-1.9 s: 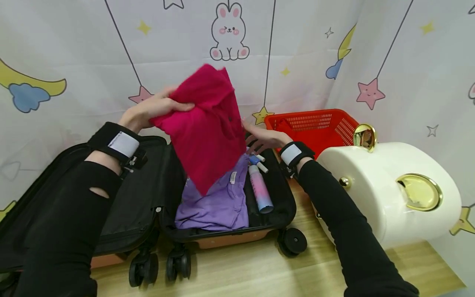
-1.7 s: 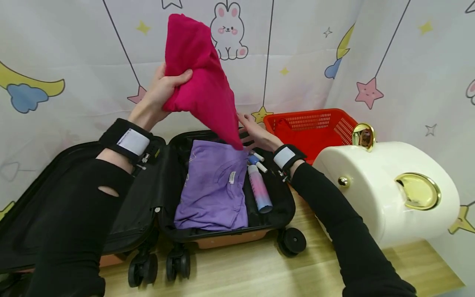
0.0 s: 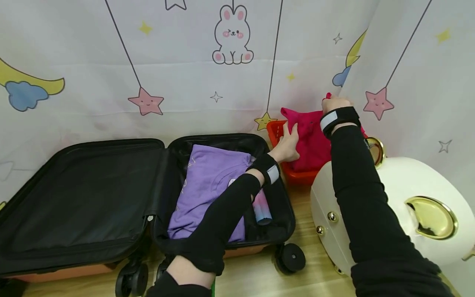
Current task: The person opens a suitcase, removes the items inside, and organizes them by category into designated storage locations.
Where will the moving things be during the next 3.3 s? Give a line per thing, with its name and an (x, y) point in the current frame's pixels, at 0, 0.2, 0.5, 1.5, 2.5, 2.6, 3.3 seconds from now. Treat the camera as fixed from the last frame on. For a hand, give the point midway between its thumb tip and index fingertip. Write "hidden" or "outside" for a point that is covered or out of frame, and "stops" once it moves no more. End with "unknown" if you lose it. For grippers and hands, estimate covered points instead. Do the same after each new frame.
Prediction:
purple folded shirt: (206, 186) (206, 186) (206, 186) (208, 197) (209, 194) (210, 194) (198, 165)

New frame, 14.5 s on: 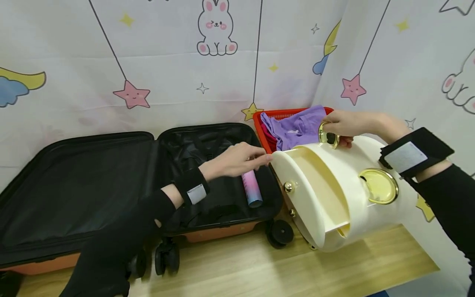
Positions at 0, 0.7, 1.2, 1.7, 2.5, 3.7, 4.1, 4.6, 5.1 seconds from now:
small round white compact: (241, 158) (243, 158) (243, 158) (243, 157) (256, 139) (326, 214) (326, 214) (329, 217) (322, 190)
left hand: (262, 164) (237, 160) (240, 159) (236, 159) (253, 141) (296, 162) (313, 189) (321, 217) (315, 189)

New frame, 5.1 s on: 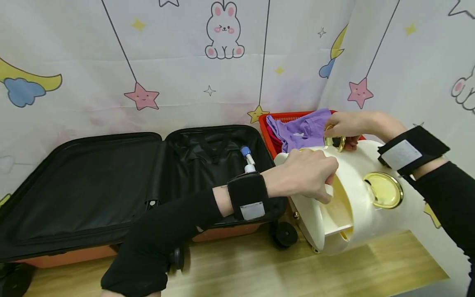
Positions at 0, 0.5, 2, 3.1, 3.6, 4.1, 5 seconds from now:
cream cosmetic organizer with gold handles: (356, 194) (357, 194) (355, 194) (357, 195) (359, 195) (365, 193) (373, 194)
arched cream top drawer with gold knob: (307, 206) (307, 206) (311, 185) (332, 181) stops
rectangular cream middle drawer with gold knob: (297, 216) (297, 216) (297, 216) (297, 216) (312, 201) (317, 200) (320, 206)
left hand: (320, 191) (310, 174) (302, 158) (270, 168) (309, 186) (314, 181) (301, 175)
right hand: (320, 140) (320, 141) (321, 141) (325, 140) (325, 139) (331, 139) (338, 139)

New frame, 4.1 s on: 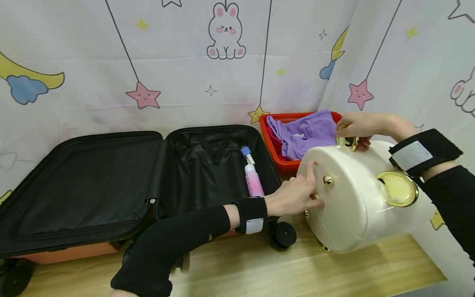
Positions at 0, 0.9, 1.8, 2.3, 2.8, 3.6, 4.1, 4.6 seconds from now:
cream cosmetic organizer with gold handles: (364, 194) (372, 195) stops
pink and blue spray bottle: (254, 183) (254, 183) (258, 191) (257, 191) (286, 162) (321, 178) (327, 186) (329, 190)
left hand: (314, 181) (301, 175) (252, 188) (246, 187) (273, 164) (307, 173) (312, 181) (304, 188)

